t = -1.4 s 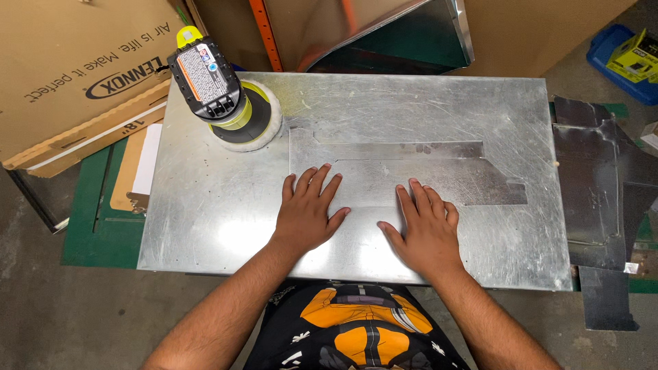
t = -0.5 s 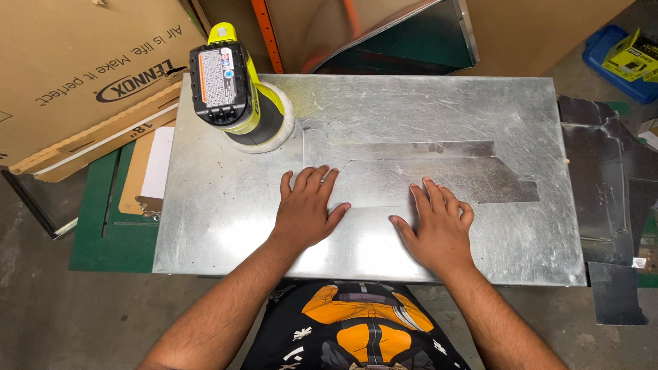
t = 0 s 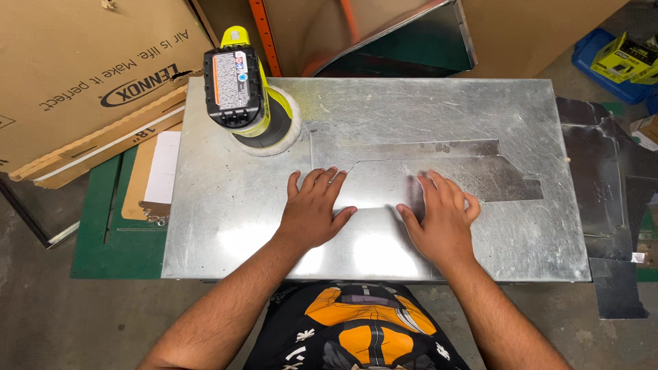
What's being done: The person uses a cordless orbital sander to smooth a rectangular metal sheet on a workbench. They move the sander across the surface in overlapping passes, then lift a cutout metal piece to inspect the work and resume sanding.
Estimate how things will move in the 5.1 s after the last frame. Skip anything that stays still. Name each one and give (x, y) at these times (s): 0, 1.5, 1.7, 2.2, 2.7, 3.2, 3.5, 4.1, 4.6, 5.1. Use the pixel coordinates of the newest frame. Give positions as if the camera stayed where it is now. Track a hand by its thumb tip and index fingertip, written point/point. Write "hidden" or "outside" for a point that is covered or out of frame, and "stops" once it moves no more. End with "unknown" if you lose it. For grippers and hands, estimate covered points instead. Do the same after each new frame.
green and black cordless orbital sander: (248, 104) (250, 100) (248, 97) (283, 84) (329, 100) (337, 97) (345, 96) (395, 101) (477, 131) (448, 145)
left hand: (353, 208)/(343, 175) (254, 111)/(213, 85) (254, 107)/(224, 72) (264, 97)/(281, 31) (294, 110)/(329, 54) (305, 111)/(338, 64) (311, 111)/(345, 63) (354, 87)/(358, 2) (325, 232)/(324, 202) (321, 223)/(321, 199)
right hand: (400, 208)/(420, 180) (278, 100)/(252, 70) (282, 96)/(264, 76) (365, 114)/(318, 91) (393, 173)/(357, 140) (399, 169)/(368, 142) (409, 165)/(374, 140) (438, 158)/(415, 153) (501, 196)/(484, 182) (472, 207)/(455, 195)

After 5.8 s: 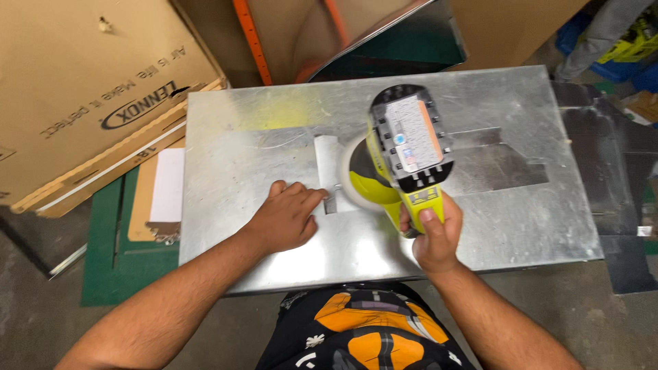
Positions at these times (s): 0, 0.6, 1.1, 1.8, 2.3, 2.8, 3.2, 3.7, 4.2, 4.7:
green and black cordless orbital sander: (394, 158) (386, 158) (382, 154) (370, 159) (388, 157) (405, 153) (423, 148) (418, 149) (380, 145) (395, 144)
left hand: (311, 219)/(325, 198) (307, 220)/(323, 202) (307, 221)/(322, 207) stops
right hand: (424, 209)/(412, 206) (409, 200)/(398, 199) (398, 192)/(393, 196) (376, 197)/(382, 205) (393, 194)/(397, 202) (411, 188)/(414, 197) (431, 182)/(434, 191) (427, 184)/(429, 197) (387, 178)/(391, 188) (401, 179)/(404, 189)

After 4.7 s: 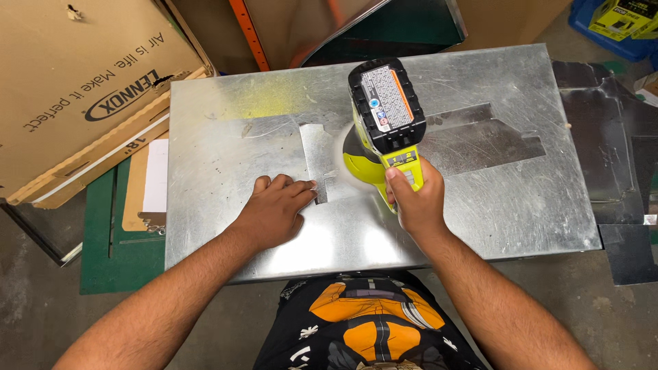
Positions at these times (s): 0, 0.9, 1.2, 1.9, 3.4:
green and black cordless orbital sander: (380, 132) (441, 119) (445, 119) (443, 118) (488, 94)
left hand: (295, 214)/(309, 201) (295, 215)/(312, 200) (298, 213)/(313, 200) (339, 233)/(334, 192) (368, 210)/(348, 169)
right hand: (387, 169)/(391, 179) (452, 148)/(455, 154) (459, 147)/(459, 153) (455, 148)/(456, 154) (506, 133)/(498, 137)

